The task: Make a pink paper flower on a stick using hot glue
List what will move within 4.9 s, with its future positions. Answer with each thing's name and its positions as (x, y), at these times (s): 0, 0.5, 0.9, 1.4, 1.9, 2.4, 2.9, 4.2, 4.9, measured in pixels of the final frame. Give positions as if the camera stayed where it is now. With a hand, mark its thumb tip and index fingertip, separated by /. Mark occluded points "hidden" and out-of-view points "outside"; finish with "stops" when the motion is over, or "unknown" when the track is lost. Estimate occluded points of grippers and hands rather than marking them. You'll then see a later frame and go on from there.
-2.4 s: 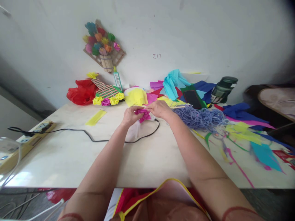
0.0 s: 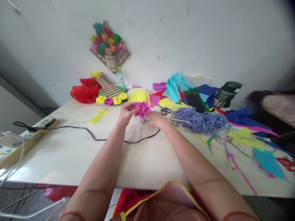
white hot glue gun: (144, 118) (153, 112) (161, 100) (159, 104) stops
right hand: (147, 120)/(146, 115) (156, 113)/(156, 111) (157, 108)/(161, 107) (156, 112)/(159, 111) (156, 112)/(160, 111) (155, 111)/(160, 111) (156, 112)/(161, 110) (155, 112)/(160, 111) (157, 112)/(162, 111)

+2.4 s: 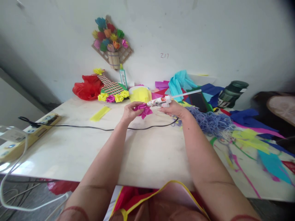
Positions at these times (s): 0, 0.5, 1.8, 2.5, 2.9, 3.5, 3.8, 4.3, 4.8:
thin wooden stick: (182, 120) (182, 120) (182, 120) (182, 120) (182, 120) (182, 120) (182, 120) (179, 113) (173, 106)
white hot glue gun: (162, 102) (164, 101) (162, 102) (163, 102) (168, 98) (145, 115) (148, 118) stops
left hand: (146, 109)/(144, 104) (146, 109)/(143, 104) (146, 110)/(145, 105) (146, 109)/(144, 104) (142, 107)/(139, 102) (140, 104)/(136, 100) (141, 106)/(138, 101) (142, 108)/(139, 102) (145, 109)/(143, 104)
right hand: (157, 110)/(162, 110) (159, 110)/(163, 109) (158, 111)/(162, 110) (159, 110)/(165, 110) (160, 105)/(164, 105) (147, 119)/(146, 113) (155, 114)/(155, 112) (167, 112)/(166, 113) (162, 106)/(164, 110)

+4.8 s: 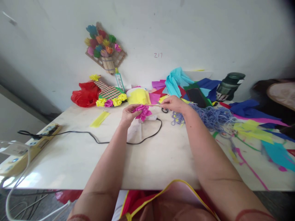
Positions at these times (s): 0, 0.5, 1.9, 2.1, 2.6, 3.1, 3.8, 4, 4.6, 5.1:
pink paper flower: (143, 112) (145, 114) (148, 117) (148, 117) (149, 117) (148, 119) (147, 119) (147, 119) (147, 117) (146, 116)
left hand: (143, 111)/(141, 105) (145, 112)/(142, 106) (148, 115)/(147, 110) (149, 115)/(147, 110) (149, 117)/(148, 111) (148, 118)/(148, 111) (147, 116)/(146, 111) stops
right hand: (160, 106)/(162, 109) (157, 108)/(159, 111) (147, 111)/(156, 114) (147, 111)/(156, 115) (147, 111)/(156, 114) (148, 111)/(155, 112) (149, 110)/(155, 110) (150, 111)/(155, 110) (154, 110)/(153, 109) (156, 108)/(155, 108)

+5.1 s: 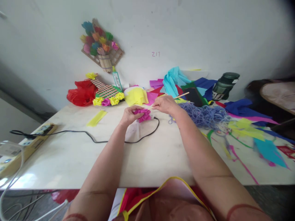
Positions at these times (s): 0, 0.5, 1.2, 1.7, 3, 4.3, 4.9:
pink paper flower: (143, 115) (141, 111) (141, 109) (142, 110) (145, 111) (135, 106) (135, 107)
thin wooden stick: (168, 101) (168, 103) (170, 108) (175, 112) stops
left hand: (145, 114)/(143, 110) (142, 110)/(138, 104) (140, 108)/(135, 101) (140, 108)/(136, 101) (139, 109)/(140, 102) (133, 106)/(128, 99) (133, 107)/(131, 100)
right hand: (153, 107)/(152, 106) (156, 103)/(157, 105) (157, 109)/(157, 110) (160, 113)/(157, 113) (149, 106)/(151, 107) (155, 111)/(151, 109) (162, 109)/(161, 109)

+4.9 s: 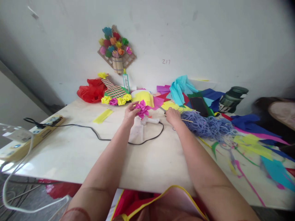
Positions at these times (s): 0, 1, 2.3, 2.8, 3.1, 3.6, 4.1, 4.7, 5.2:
pink paper flower: (142, 109) (149, 114) (150, 115) (152, 119) stops
thin wooden stick: (180, 119) (166, 110) hidden (166, 112) (167, 112) (164, 112) (164, 112) (162, 112) (161, 112)
left hand: (141, 109)/(139, 102) (148, 115)/(146, 104) (149, 116)/(147, 105) (151, 121)/(152, 107) (151, 122)/(152, 107) (151, 122)/(152, 108) (150, 121)/(152, 108) (151, 121)/(152, 112) (149, 120)/(150, 116)
right hand: (168, 114)/(166, 114) (156, 107)/(155, 109) unknown

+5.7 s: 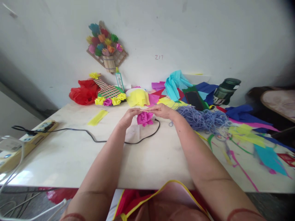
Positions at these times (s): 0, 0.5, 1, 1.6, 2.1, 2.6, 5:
right hand: (147, 113)/(142, 112) (151, 113)/(142, 112) (153, 113)/(143, 112) (146, 112)/(146, 115) (148, 112)/(145, 113) (148, 113)/(145, 113) (146, 114)/(147, 116)

